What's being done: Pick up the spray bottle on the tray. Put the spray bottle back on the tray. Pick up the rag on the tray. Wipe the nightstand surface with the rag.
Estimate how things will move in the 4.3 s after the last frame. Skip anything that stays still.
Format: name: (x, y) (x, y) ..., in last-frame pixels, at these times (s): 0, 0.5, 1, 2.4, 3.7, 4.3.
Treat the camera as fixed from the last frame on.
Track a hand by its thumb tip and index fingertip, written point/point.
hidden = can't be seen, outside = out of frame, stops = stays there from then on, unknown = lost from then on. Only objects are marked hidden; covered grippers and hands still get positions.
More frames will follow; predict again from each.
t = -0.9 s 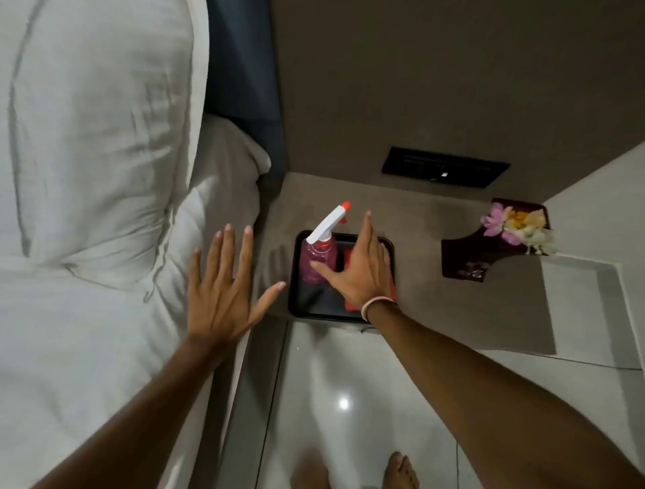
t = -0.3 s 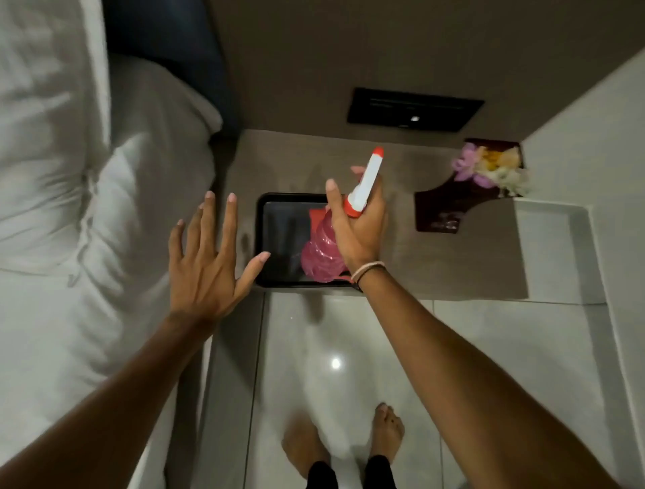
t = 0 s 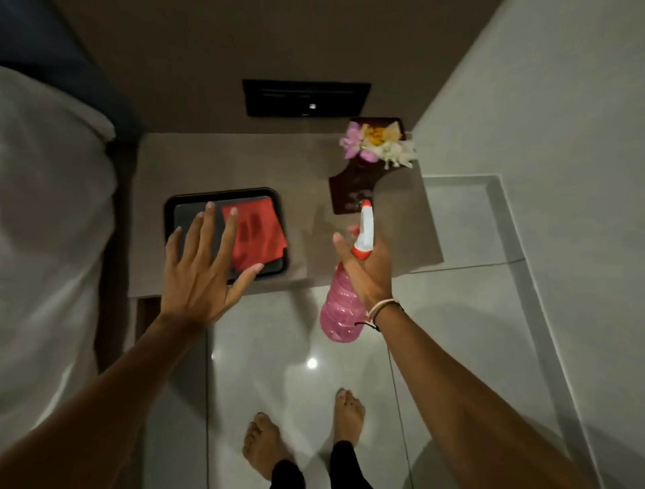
pink spray bottle: (348, 287) (371, 319) (286, 280) (175, 200) stops
red rag: (256, 233) (256, 233) (256, 233) (257, 220) (369, 285) (389, 185)
dark red vase with flowers: (363, 169) (363, 169) (363, 169) (363, 169) (363, 169) (364, 141)
left hand: (255, 263)/(227, 217) (283, 279)/(252, 231) (188, 282)/(145, 239) (189, 302)/(155, 258) (387, 167)/(393, 132) (379, 109)/(386, 94)
right hand: (334, 236)/(348, 234) (348, 270)/(361, 273) (270, 239)/(279, 226) (236, 258)/(251, 226) (394, 278)/(387, 273) (381, 192)/(406, 170)

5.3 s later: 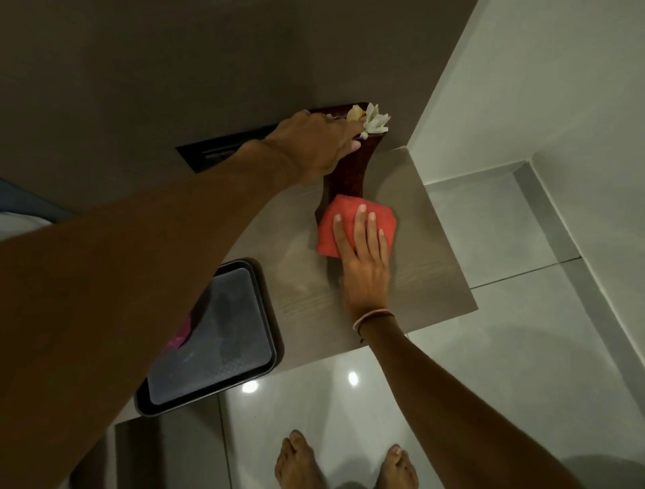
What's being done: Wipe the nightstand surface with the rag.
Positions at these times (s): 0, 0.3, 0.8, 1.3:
red rag: (356, 227) (367, 279) (361, 264) (365, 307)
dark red vase with flowers: (348, 173) (346, 181) (350, 190) (354, 215)
left hand: (352, 139)/(352, 122) (353, 141)/(351, 126) (355, 158)/(359, 131) (368, 227)/(379, 177)
right hand: (347, 252)/(343, 220) (361, 299)/(355, 269) (351, 289)/(347, 256) (383, 334)/(379, 299)

